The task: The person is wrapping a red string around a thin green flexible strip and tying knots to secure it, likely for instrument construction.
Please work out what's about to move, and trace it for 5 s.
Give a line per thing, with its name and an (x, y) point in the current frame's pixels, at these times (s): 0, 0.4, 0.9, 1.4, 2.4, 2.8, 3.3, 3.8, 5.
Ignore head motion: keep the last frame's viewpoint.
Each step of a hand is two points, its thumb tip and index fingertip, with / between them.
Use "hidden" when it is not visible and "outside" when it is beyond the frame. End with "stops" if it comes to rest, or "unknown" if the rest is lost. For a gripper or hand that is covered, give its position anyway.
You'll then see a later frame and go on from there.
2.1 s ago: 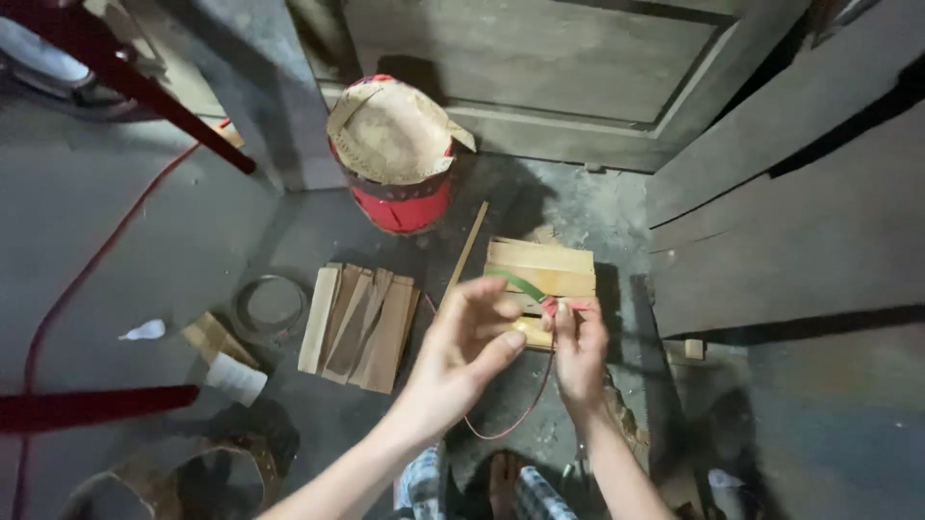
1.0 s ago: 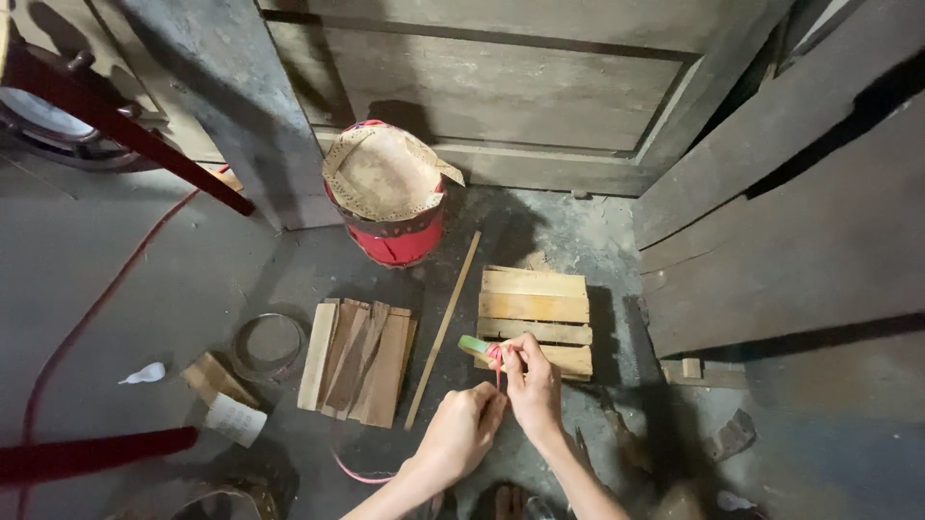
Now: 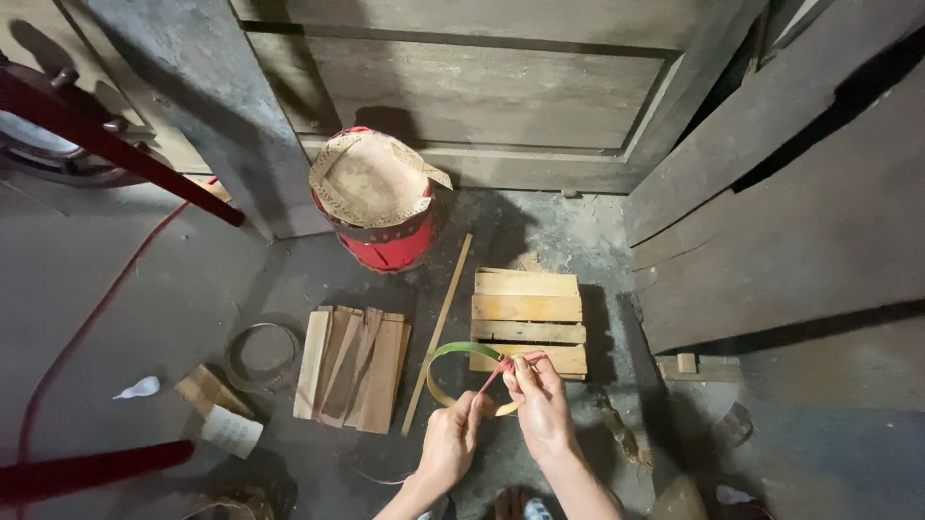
green bamboo strip loop: (468, 378) (485, 363) (463, 382) (461, 393) (480, 379) (478, 352) stops
red string: (488, 381) (502, 392) (483, 378) (487, 393) (488, 347) (501, 346) (505, 346) (501, 331) (508, 374)
left hand: (479, 403)/(488, 412) (498, 423)/(492, 441) (485, 350)/(477, 374) (487, 376)/(464, 392) (473, 339)/(471, 337) (506, 398)/(508, 373) (501, 386)/(506, 390) (501, 392)/(506, 402) (500, 392)/(499, 383)
right hand: (520, 364)/(518, 365) (515, 358)/(512, 363) (493, 379)/(491, 387) (499, 391)/(495, 400) (508, 375)/(503, 382) (513, 359)/(510, 362) (518, 352)/(514, 349) (517, 351)/(513, 349) (519, 357)/(514, 361)

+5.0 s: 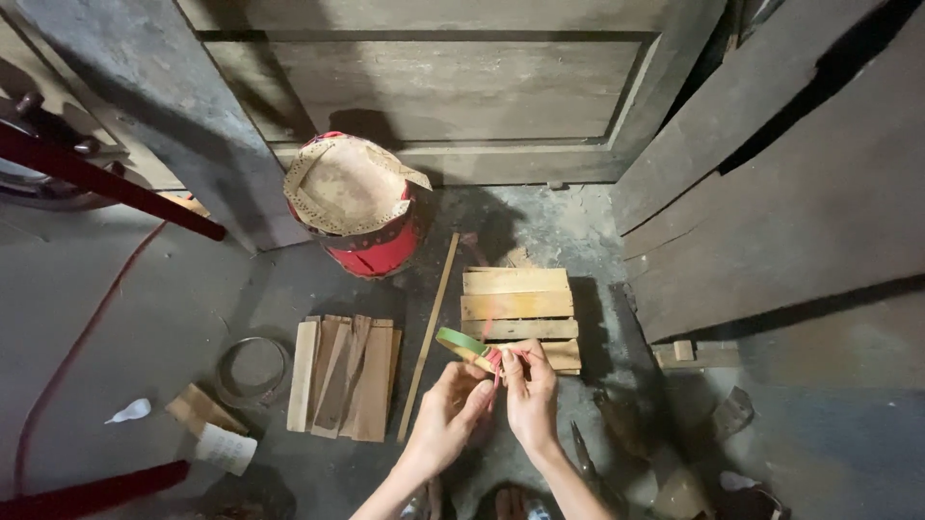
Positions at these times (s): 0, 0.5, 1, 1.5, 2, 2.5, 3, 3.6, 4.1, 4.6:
green bamboo strip loop: (468, 348) (474, 365) (489, 374) (497, 381) (499, 382) (500, 380) (496, 348) (488, 362) (481, 379) (483, 361)
red string: (496, 371) (480, 385) (498, 423) (499, 411) (482, 381) (467, 371) (473, 363) (471, 333) (462, 337) (456, 351)
left hand: (488, 390)/(487, 381) (483, 378)/(480, 358) (486, 385)/(489, 375) (484, 389)/(489, 379) (478, 383)/(481, 378) (480, 387)/(478, 384) (463, 362)/(465, 356) (460, 359)/(463, 364) (457, 356)/(463, 360) (454, 355)/(458, 356)
right hand: (506, 353)/(502, 357) (493, 368)/(489, 368) (494, 367)/(488, 367) (506, 368)/(494, 347) (504, 392)/(487, 364) (500, 399)/(478, 350) (481, 382)/(492, 361) (481, 371)/(478, 388) (476, 371)/(473, 389) (473, 373)/(469, 384)

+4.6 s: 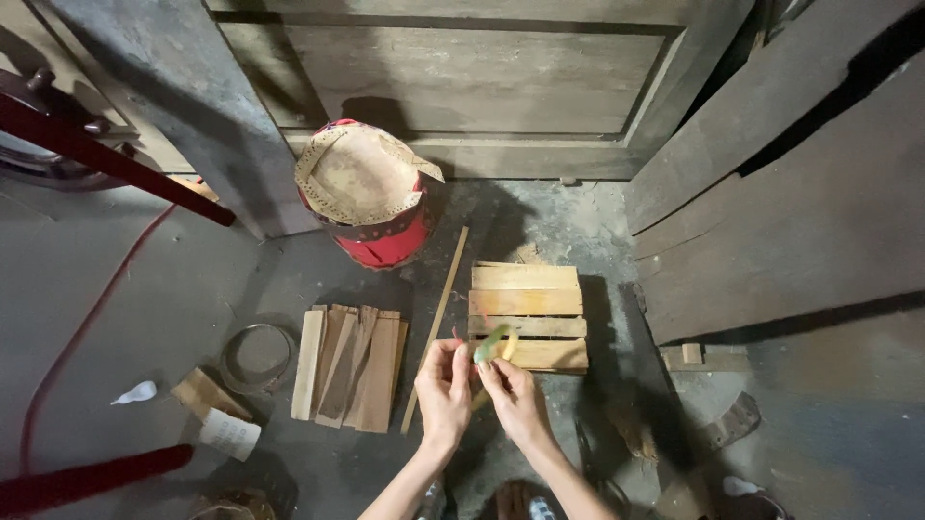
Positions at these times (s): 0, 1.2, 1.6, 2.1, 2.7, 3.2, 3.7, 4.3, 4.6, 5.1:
green bamboo strip loop: (493, 358) (489, 354) (491, 352) (492, 350) (485, 370) (487, 374) (481, 385) (490, 403) (503, 412) (509, 411)
red string: (465, 347) (490, 412) (497, 423) (540, 380) (565, 413) (578, 425) (591, 400) (559, 437) (564, 468) (561, 484)
left hand: (463, 352)/(467, 352) (472, 354)/(476, 347) (471, 348)/(476, 348) (467, 341)/(469, 338) (466, 331)/(471, 340) (470, 333)/(476, 340) (478, 342)/(478, 347) (485, 356)/(486, 358) (493, 364)/(493, 361) (499, 374)/(499, 375)
right hand: (482, 369)/(478, 381) (482, 369)/(481, 390) (483, 368)/(484, 387) (486, 378)/(481, 341) (484, 373)/(478, 344) (486, 377)/(479, 349) (492, 372)/(487, 360) (501, 376)/(505, 370) (508, 380)/(510, 375) (511, 379)/(514, 376)

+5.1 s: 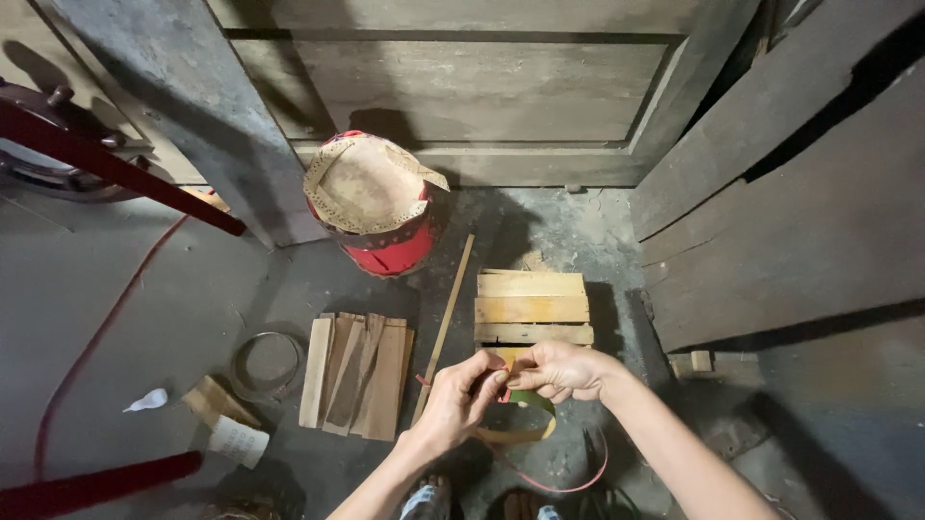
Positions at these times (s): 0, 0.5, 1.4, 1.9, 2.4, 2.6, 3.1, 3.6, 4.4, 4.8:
green bamboo strip loop: (513, 415) (511, 427) (508, 435) (502, 428) (477, 396) (469, 388) (487, 373) (484, 377) (495, 378) (481, 428)
red string: (565, 487) (586, 476) (580, 478) (578, 477) (532, 380) (610, 422) (557, 309) (515, 306) (482, 364) (475, 408)
left hand: (503, 377)/(502, 377) (502, 380)/(502, 380) (510, 387)/(509, 389) (499, 384)/(497, 385) (463, 347)/(467, 348) (451, 338)/(454, 339) (465, 331)/(469, 334) (461, 342)/(464, 340) (476, 361)/(483, 352) (487, 377)/(485, 376)
right hand: (515, 384)/(518, 381) (516, 376)/(509, 388) (509, 389)/(514, 402) (506, 386)/(508, 391) (550, 400)/(530, 383) (593, 415)/(580, 394) (490, 393)/(502, 354) (481, 361)/(489, 384) (496, 372)/(498, 389) (502, 389)/(502, 408)

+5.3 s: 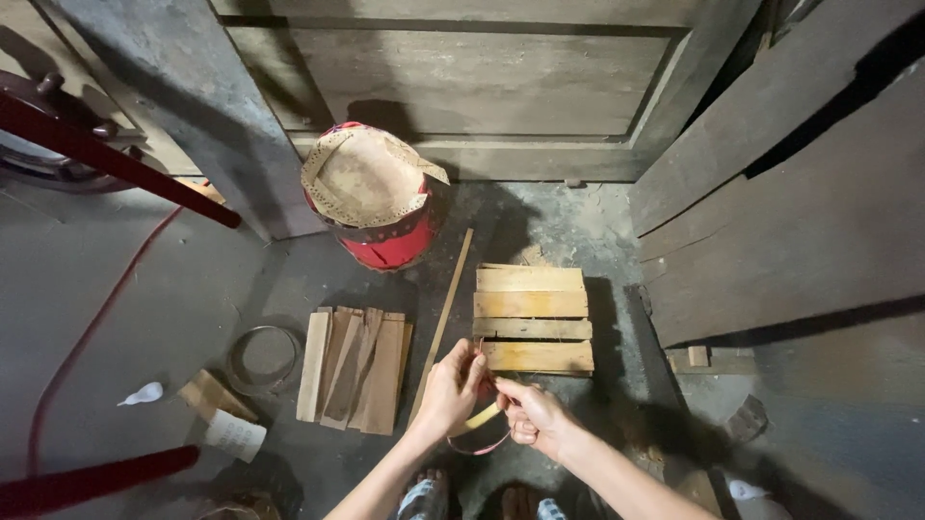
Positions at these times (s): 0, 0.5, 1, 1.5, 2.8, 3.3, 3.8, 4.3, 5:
green bamboo strip loop: (481, 404) (502, 365) (506, 362) (504, 364) (501, 371) (546, 406) (544, 410) (538, 407) (518, 394)
red string: (477, 446) (482, 375) (486, 367) (477, 352) (590, 408) (541, 336) (523, 365) (580, 429) (570, 430)
left hand: (483, 359)/(482, 367) (486, 361)/(483, 366) (495, 382)/(495, 370) (485, 371)/(486, 369) (478, 362)/(482, 363) (520, 395)/(523, 400) (518, 397)/(519, 400) (510, 395)/(511, 399) (498, 387)/(502, 393)
right hand: (501, 381)/(504, 405) (503, 385)/(496, 384) (503, 382)/(493, 384) (495, 381)/(488, 389) (551, 365)/(537, 361) (560, 276)/(550, 269) (529, 317)/(518, 315) (520, 358)/(504, 358) (517, 372)/(517, 380)

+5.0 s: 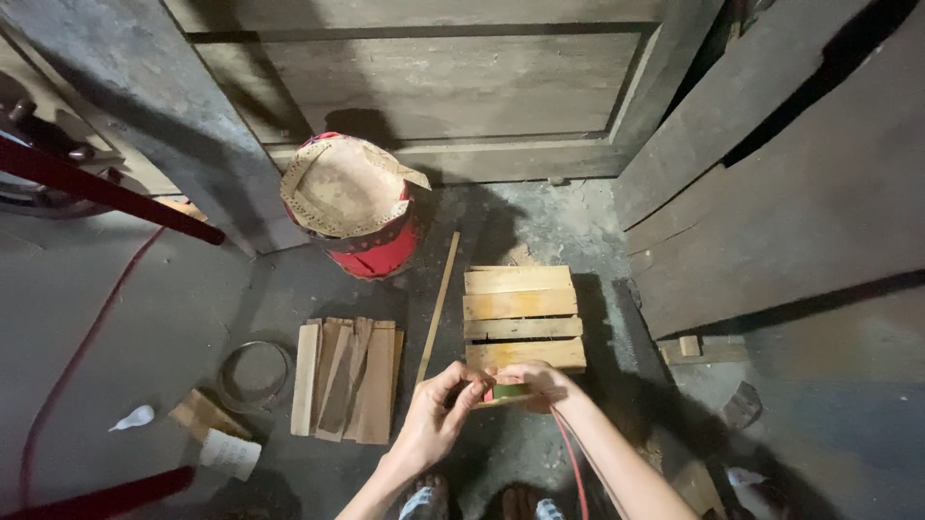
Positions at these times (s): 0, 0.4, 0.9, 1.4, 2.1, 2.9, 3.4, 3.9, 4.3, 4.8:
green bamboo strip loop: (502, 393) (488, 386) (472, 351) (498, 327) (498, 290) (503, 313) (505, 324) (502, 333) (507, 325) (514, 327)
red string: (559, 426) (571, 427) (592, 328) (477, 303) (479, 281) (480, 320) (483, 322) (480, 319) (463, 261) (464, 270)
left hand: (482, 388)/(486, 393) (460, 363)/(462, 367) (441, 337)/(444, 337) (464, 322)/(469, 323) (472, 280)/(477, 279) (480, 322)/(482, 314) (477, 311)/(479, 318) (480, 309)/(481, 316) (492, 315)/(493, 320) (490, 310)/(492, 317)
right hand: (507, 371)/(507, 379) (513, 364)/(501, 370) (646, 298)/(633, 281) (496, 341)/(494, 344) (495, 282)/(492, 301) (502, 321)/(495, 335) (502, 325)/(491, 331) (507, 325)/(497, 340) (512, 323)/(501, 344) (514, 325)/(504, 343)

